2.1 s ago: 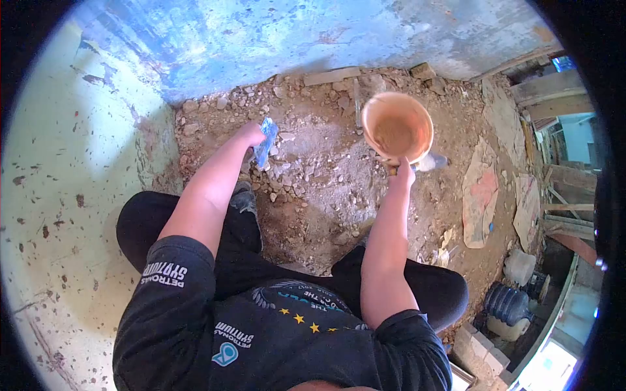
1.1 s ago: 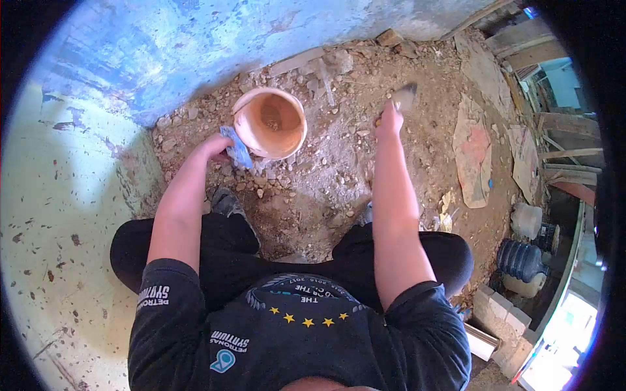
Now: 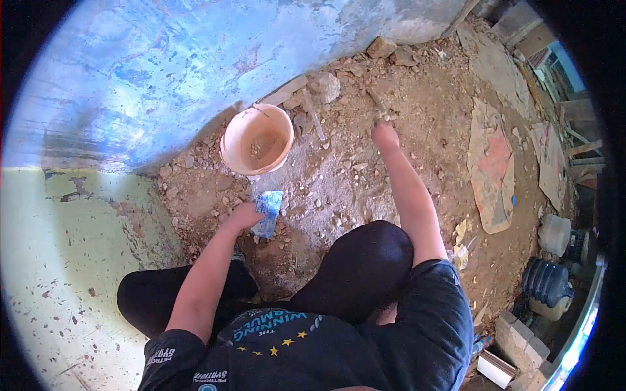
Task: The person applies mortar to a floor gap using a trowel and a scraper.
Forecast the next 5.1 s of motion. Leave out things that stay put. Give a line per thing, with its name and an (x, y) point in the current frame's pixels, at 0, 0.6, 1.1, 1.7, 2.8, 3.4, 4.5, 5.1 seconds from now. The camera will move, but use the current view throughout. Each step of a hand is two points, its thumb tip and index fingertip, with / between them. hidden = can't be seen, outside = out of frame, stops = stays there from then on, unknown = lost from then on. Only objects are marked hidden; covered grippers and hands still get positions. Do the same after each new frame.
pointed metal trowel: (379, 106) (353, 172) (384, 116) (357, 183) (341, 158) (419, 128) (391, 158) (403, 87)
flat blue scraper: (268, 213) (274, 193) (292, 186) (289, 186) (285, 185) (281, 192) (288, 184) (288, 186)
left hand: (262, 220)/(257, 216) (272, 203)/(263, 203) (285, 197)/(282, 194) (284, 196)/(282, 194) (281, 195)/(278, 194) (280, 195)/(274, 196) (289, 197)/(282, 193) (289, 198)/(281, 194)
right hand: (373, 128)/(380, 126) (362, 192)/(366, 187) (378, 135)/(386, 134) (363, 203)/(367, 200) (351, 170)/(355, 163) (417, 148)/(423, 147) (397, 177)/(401, 172) (410, 105)/(408, 103)

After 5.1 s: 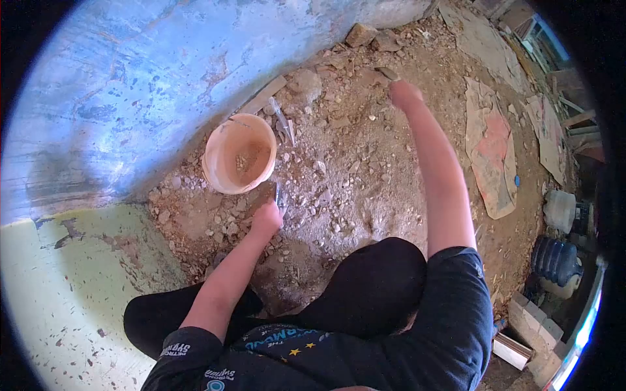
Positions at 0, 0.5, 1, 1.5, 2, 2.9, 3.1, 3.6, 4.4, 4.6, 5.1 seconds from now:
pale orange plastic bucket: (240, 153) (240, 153) (240, 153) (240, 153) (240, 153) (240, 153) (240, 153) (240, 153) (240, 153) (231, 149) (246, 138)
pointed metal trowel: (389, 75) (358, 178) (384, 139) (413, 130) (398, 136) (397, 205) (372, 193) (340, 176) (265, 123) (296, 132) (381, 203)
flat blue scraper: (279, 197) (277, 196) (278, 195) (273, 198) (278, 195) (274, 196) (274, 199) (281, 190) (204, 183) (195, 190) (215, 161)
flat brown rubble slab: hidden (367, 126) (364, 129) (337, 168) (337, 168) (337, 168) (337, 168) (321, 169) hidden hidden hidden
left hand: (281, 210)/(273, 207) (277, 209)/(272, 207) (279, 209)/(272, 205) (274, 210)/(268, 206) (277, 209)/(272, 203) (275, 208)/(268, 205) (272, 210)/(266, 206) (278, 207)/(272, 203) (199, 190)/(194, 182) (192, 194)/(189, 184) (210, 171)/(209, 166)
right hand: (399, 94)/(397, 92) (393, 195)/(380, 189) (385, 165)/(386, 152) (415, 155)/(420, 148) (396, 169)/(400, 153) (402, 226)/(405, 221) (380, 208)/(381, 206) (344, 190)/(345, 192) (289, 152)/(289, 132) (324, 165)/(325, 144) (386, 227)/(393, 213)

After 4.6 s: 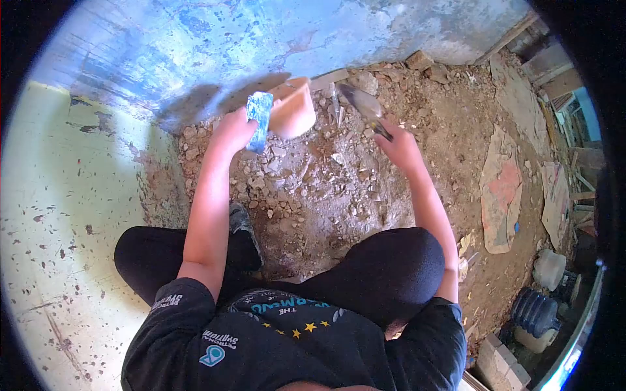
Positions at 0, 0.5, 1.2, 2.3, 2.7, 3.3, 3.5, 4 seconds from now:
pale orange plastic bucket: (291, 108) (309, 103) (292, 118) (295, 126) stops
pointed metal trowel: (363, 106) (400, 199) (386, 189) (375, 185) (461, 198) (385, 176) (418, 149) (375, 169)
flat blue scraper: (258, 121) (288, 104) (309, 118) (315, 177) stops
left hand: (255, 122)/(253, 115) (282, 109)/(279, 106) (300, 123)/(296, 127) (308, 182)/(305, 178) (302, 186)/(299, 181) (303, 190)/(299, 184) (303, 190)/(299, 183) (310, 178)/(304, 173)
right hand: (377, 137)/(380, 123) (399, 220)/(407, 212) (385, 215)/(393, 206) (371, 213)/(375, 202) (444, 213)/(452, 208) (383, 194)/(388, 179) (409, 172)/(416, 161) (378, 198)/(384, 184)

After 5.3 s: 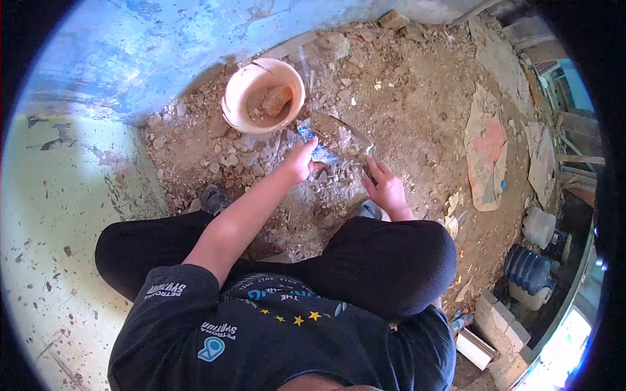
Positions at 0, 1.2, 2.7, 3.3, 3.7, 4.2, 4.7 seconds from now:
pointed metal trowel: (353, 136) (363, 101) (345, 135) (354, 125) (344, 101) (324, 147) (362, 134)
flat blue scraper: (317, 145) (264, 160) (301, 145) (296, 153) (296, 150) (292, 158) (306, 133)
left hand: (316, 136)/(320, 136) (251, 150)/(258, 148) (298, 145)/(296, 143) (300, 157)/(301, 154) (299, 154)/(299, 151) (298, 160)/(299, 155) (316, 136)/(317, 129)
right hand: (369, 178)/(370, 157) (399, 132)/(391, 113) (342, 161)/(347, 144) (359, 159)/(365, 142) (347, 132)/(350, 118) (338, 178)/(337, 162) (371, 170)/(374, 151)

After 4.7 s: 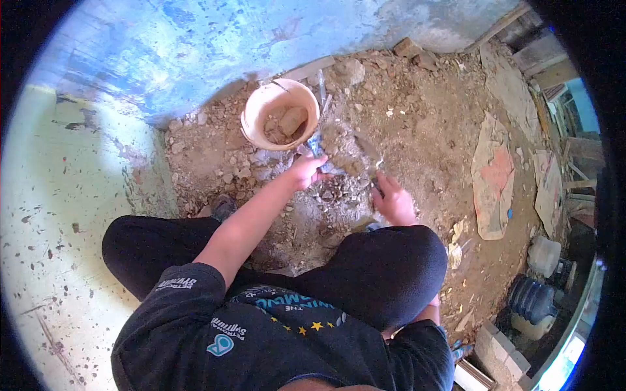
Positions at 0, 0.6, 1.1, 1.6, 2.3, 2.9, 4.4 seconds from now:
pointed metal trowel: (370, 155) (360, 75) (399, 170) (360, 179) (373, 171) (346, 215) (361, 230)
flat blue scraper: (318, 152) (245, 69) (288, 134) (299, 159) (294, 165) (297, 168) (310, 235)
left hand: (327, 155)/(328, 149) (236, 89)/(228, 80) (278, 135)/(283, 126) (291, 162)/(295, 157) (287, 166)/(286, 166) (288, 168)/(287, 165) (307, 227)/(302, 227)
right hand: (376, 190)/(380, 172) (376, 128)/(379, 105) (394, 195)/(403, 186) (374, 213)/(374, 196) (384, 201)/(385, 188) (369, 231)/(363, 218) (385, 230)/(377, 230)

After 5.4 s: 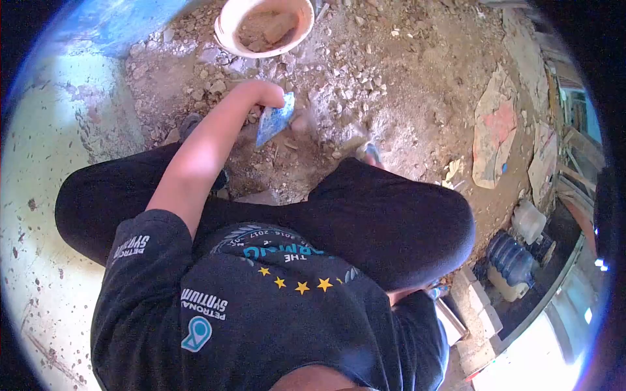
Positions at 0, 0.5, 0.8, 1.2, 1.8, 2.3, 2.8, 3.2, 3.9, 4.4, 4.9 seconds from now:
pointed metal trowel: (341, 129) (333, 119) (348, 98) (333, 96) (364, 78) (328, 88) (337, 97) (379, 63) (420, 17) (390, 98) (424, 37)
flat blue scraper: (275, 119) (255, 111) (243, 90) (256, 87) (275, 88) (292, 89) (302, 89) (333, 49) outside (264, 90) (285, 95)
small reddish stone: (301, 123) (282, 64) (282, 64) (282, 64) (282, 64) (282, 64) (301, 28) outside hidden hidden hidden
left hand: (276, 104)/(273, 107) (256, 97)/(252, 98) (240, 81)/(237, 84) (252, 86)/(249, 77) (269, 89)/(265, 84) (292, 89)/(290, 81) (303, 89)/(303, 82) (333, 47)/(331, 39) (197, 8)/(190, 2) (261, 85)/(260, 75) (279, 97)/(273, 90)
right hand: (356, 158)/(363, 143) (351, 154)/(350, 140) (360, 133)/(367, 121) (347, 126)/(353, 113) (351, 107)/(362, 92) (327, 124)/(337, 101) (334, 135)/(342, 111) (381, 111)/(390, 78) (413, 65)/(428, 45) (389, 119)/(396, 105) (417, 61)/(423, 51)

